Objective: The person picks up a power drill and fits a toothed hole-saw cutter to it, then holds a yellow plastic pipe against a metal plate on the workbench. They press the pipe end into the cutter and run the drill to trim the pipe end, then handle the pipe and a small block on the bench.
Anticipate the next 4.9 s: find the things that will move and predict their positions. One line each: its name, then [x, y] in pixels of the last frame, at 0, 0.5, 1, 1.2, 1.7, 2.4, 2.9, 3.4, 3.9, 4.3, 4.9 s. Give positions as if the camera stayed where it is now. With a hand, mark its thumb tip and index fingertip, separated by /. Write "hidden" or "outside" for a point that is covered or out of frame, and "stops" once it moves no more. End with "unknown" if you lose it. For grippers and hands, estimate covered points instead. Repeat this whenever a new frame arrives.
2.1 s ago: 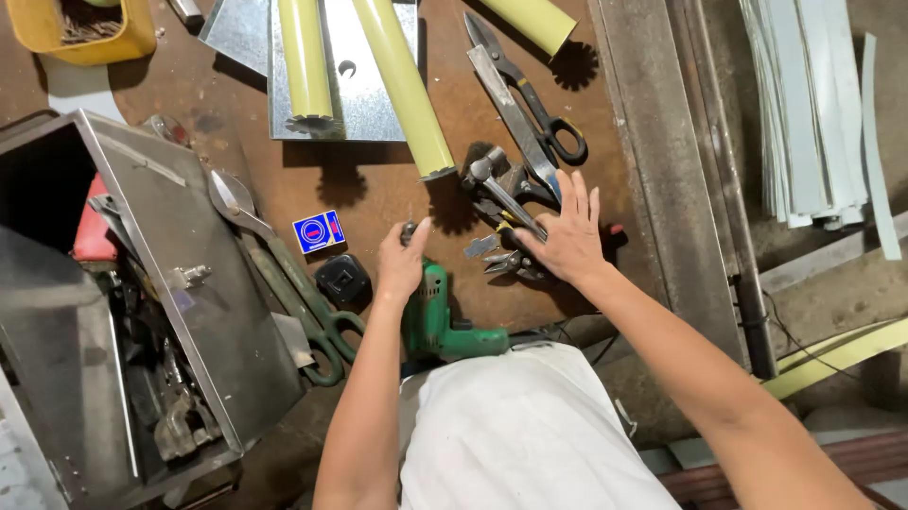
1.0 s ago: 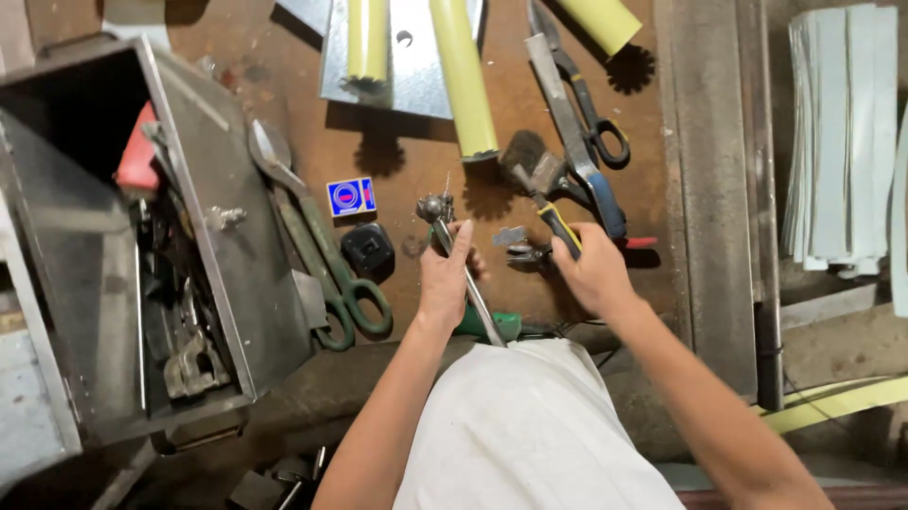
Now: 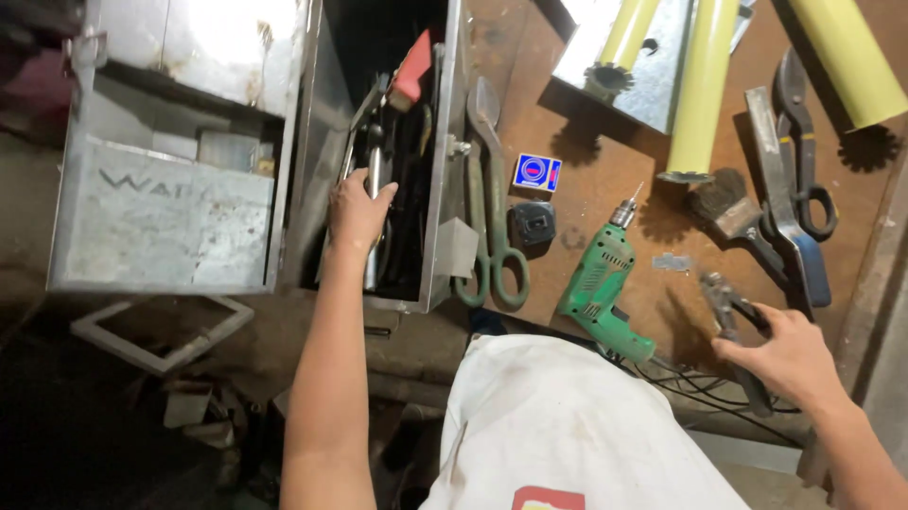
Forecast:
metal-handled hammer: [375, 191] [409, 222] stops
yellow and black pliers: [436, 230] [369, 245] [369, 245] [369, 245] [369, 245] [369, 245] [369, 245] hidden hidden hidden hidden
red-handled aviation snips: [738, 333] [611, 273] [548, 265] [497, 256] [458, 237] [612, 256] [498, 214] [366, 209] [352, 228] stops
black tin snips: [802, 142] [802, 142] [802, 142] [802, 142] [797, 134] [804, 209] [528, 197] [383, 221] stops
blue-handled flat metal tool: [783, 198] [783, 198] [783, 198] [788, 187] [764, 182] [826, 220] [576, 229] [387, 178] [388, 186] stops
left hand: [391, 188]/[373, 181] [624, 286]/[592, 233] [534, 253]/[539, 215] [488, 224]/[500, 207] [479, 209]/[441, 170] [649, 239]/[637, 219] [517, 170]/[533, 187] [383, 179]/[380, 196] [484, 221]/[480, 198] [515, 305]/[494, 298] [526, 301]/[493, 302]
right hand: [720, 352]/[760, 307] [627, 303]/[608, 277] [724, 243]/[734, 232] [774, 246]/[840, 219] [776, 221]/[806, 215] [785, 244]/[783, 264] [542, 293]/[550, 301] [384, 204]/[398, 233] [566, 226]/[570, 223] [533, 266]/[537, 208] [524, 256]/[539, 231]

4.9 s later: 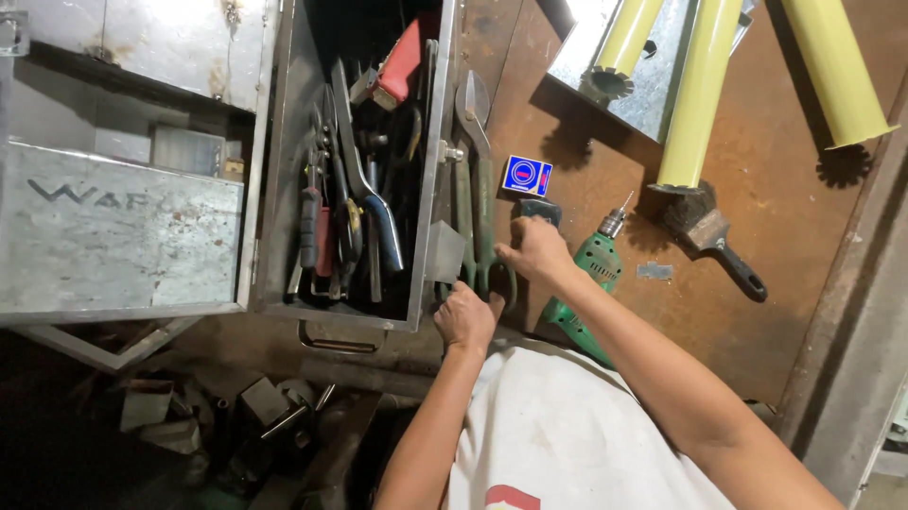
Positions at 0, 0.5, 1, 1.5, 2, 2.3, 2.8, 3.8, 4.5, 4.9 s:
green power drill: [593, 272] [593, 272] [593, 272] [593, 272] [593, 272] [593, 272] [593, 272] [593, 272] [593, 272] [588, 299]
large green shears: [474, 198] [492, 207] [559, 201] [433, 195] [361, 214] [327, 207] stops
black tape measure: [539, 214] [539, 214] [539, 214] [536, 220] [534, 227] [529, 220] [551, 300] [496, 363] [492, 282] [465, 271]
left hand: [499, 293]/[465, 293] [503, 297]/[483, 308] [516, 301]/[497, 308] [388, 259]/[401, 268] [332, 256]/[322, 261] [511, 284]/[503, 270] [572, 302]/[552, 258] [510, 349]/[510, 358] [513, 285]/[486, 265] [596, 313]/[563, 267]
right hand: [499, 248]/[515, 221] [490, 228]/[497, 224] [559, 260]/[562, 260] [445, 215]/[470, 246] [527, 219]/[554, 188] [517, 239]/[546, 204] [558, 277]/[548, 314] [485, 488]/[495, 495] [480, 419]/[479, 414] [647, 321]/[656, 320]

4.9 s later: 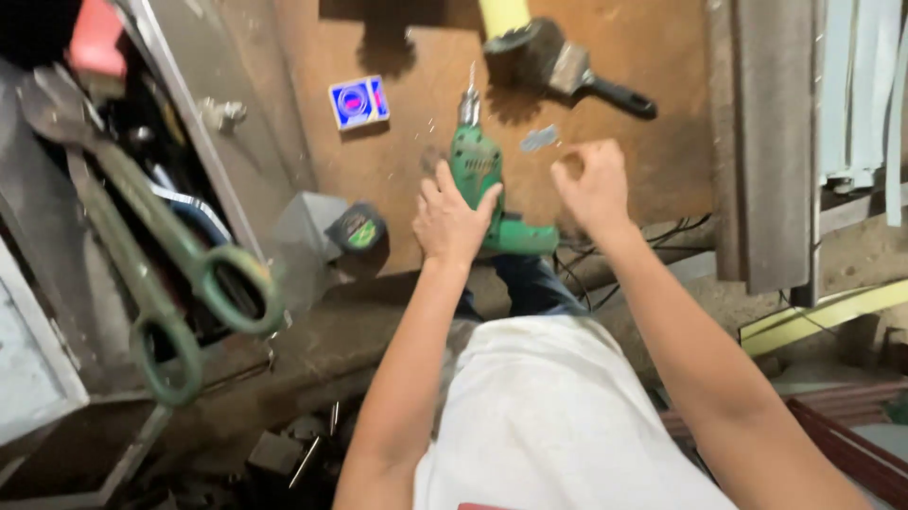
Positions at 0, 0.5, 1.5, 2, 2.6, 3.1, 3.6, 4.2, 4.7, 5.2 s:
green power drill: [478, 177] [468, 179] [468, 179] [468, 179] [437, 223] [407, 252] [427, 228] [483, 189] [601, 144] [616, 147]
black-handled paintbrush: [572, 71] outside [660, 6] outside [494, 148] [424, 34] [551, 119] outside outside outside
small gray metal scrap: [539, 137] [557, 114] [523, 148] [594, 73] stops
small blue box: [359, 102] [359, 102] [359, 102] [359, 102] [359, 102] [355, 60] [346, 63] stops
left hand: [495, 187]/[439, 159] [548, 134]/[543, 108] [529, 155]/[521, 155] [557, 124]/[509, 82] [464, 210]/[391, 187] [433, 242]/[358, 229] [456, 222]/[386, 201] [514, 186]/[452, 165] [627, 142]/[579, 105] [584, 164]/[567, 154]
right hand: [553, 170]/[563, 165] [658, 80]/[677, 72] outside outside [527, 94]/[526, 93] [449, 18]/[441, 23] [602, 89]/[607, 90] outside [618, 131]/[628, 126] [593, 147]/[626, 167]

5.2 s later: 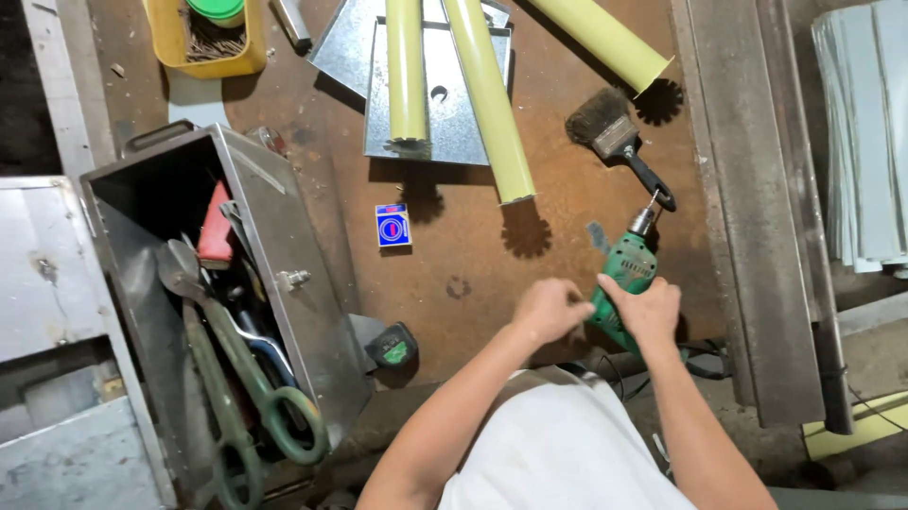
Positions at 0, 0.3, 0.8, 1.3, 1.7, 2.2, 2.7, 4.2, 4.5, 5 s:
green power drill: [624, 280] [618, 285] [616, 264] stops
yellow pipe with toothed end: [406, 68] [406, 68] outside outside [371, 42] [649, 29] [739, 100] [612, 272] [608, 297] [602, 311]
yellow pipe with toothed end: [487, 93] [487, 93] [487, 93] [495, 17] [580, 12] [585, 80] stops
square metal plate with center hole: [438, 95] [438, 95] [438, 95] [438, 95] [438, 95] [438, 95] [436, 132] [488, 255] [488, 255] [495, 253]
left hand: [590, 310]/[576, 295] [479, 235]/[468, 240] [421, 103]/[371, 87] [437, 93]/[424, 96] [453, 157]/[424, 150] [441, 151]/[432, 175] [417, 197]/[408, 193] [491, 276]/[475, 250] [490, 276]/[475, 246] [488, 278]/[481, 243]
right hand: [602, 283]/[636, 294] [604, 286]/[639, 293] [545, 171]/[572, 149] [504, 148]/[520, 127] [570, 124]/[597, 103] [558, 140]/[563, 117] [631, 166]/[652, 132] [489, 277]/[494, 237] [489, 278]/[492, 236] [496, 279]/[505, 237]

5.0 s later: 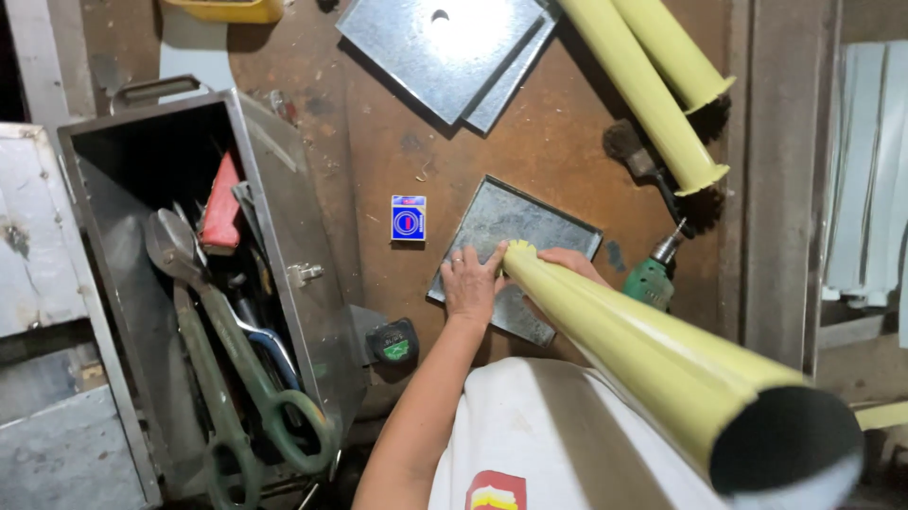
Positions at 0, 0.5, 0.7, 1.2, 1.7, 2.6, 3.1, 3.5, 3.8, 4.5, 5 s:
small blue box: [409, 218] [409, 218] [409, 218] [409, 218] [409, 218] [409, 218] [409, 218] [409, 218] [409, 218] [410, 226] [416, 235]
yellow pipe with toothed end: [653, 347] [482, 309] [440, 312] [507, 317] [581, 274] [657, 327] [654, 367] [594, 382] [560, 376] [719, 161] [671, 151]
left hand: [507, 279]/[505, 243] [511, 268]/[515, 242] [509, 263]/[507, 240] [488, 273]/[487, 257] [499, 277]/[504, 251] [504, 283]/[505, 265] [504, 286]/[509, 244] [504, 285]/[512, 246] [501, 286]/[511, 247] [438, 231]/[390, 215] [428, 230]/[402, 231]
right hand: [533, 292]/[553, 252] [574, 261]/[579, 251] [544, 264]/[546, 259] [531, 263]/[538, 262] [539, 274]/[544, 271] [552, 277]/[553, 272] [543, 271]/[550, 268] [540, 270]/[545, 270] [535, 276]/[540, 273] [534, 265]/[547, 245] [573, 248]/[567, 244]

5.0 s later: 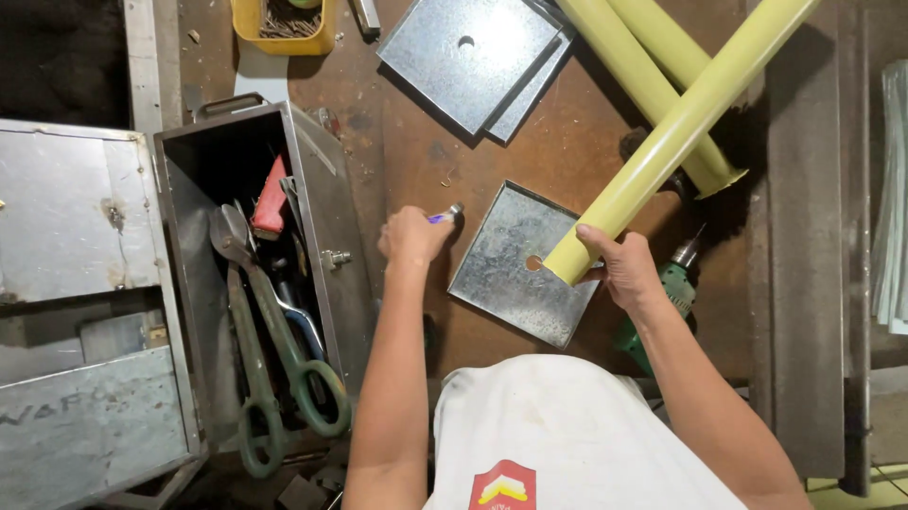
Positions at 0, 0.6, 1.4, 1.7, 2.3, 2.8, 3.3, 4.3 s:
small blue box: [438, 218] [385, 261] stops
yellow pipe with toothed end: [674, 137] [699, 137] [677, 139] [700, 140] [716, 129] [722, 140] [709, 156] [650, 146]
round steel bearing: [455, 211] [440, 198] [547, 222] [560, 221] [573, 234] [573, 237] [580, 232] [564, 228]
left hand: [452, 222]/[429, 225] [452, 210]/[429, 190] [567, 242]/[544, 226] [576, 252]/[562, 230] [562, 247]/[584, 247] [570, 253]/[587, 268] [590, 255]/[583, 256] [582, 247]/[573, 235]
right hand: [584, 231]/[581, 233] [628, 201]/[613, 197] [628, 175]/[608, 170] [634, 180]/[609, 175] [645, 187]/[619, 177] [653, 194]/[628, 184] [661, 192]/[626, 183] [622, 176]/[597, 171]

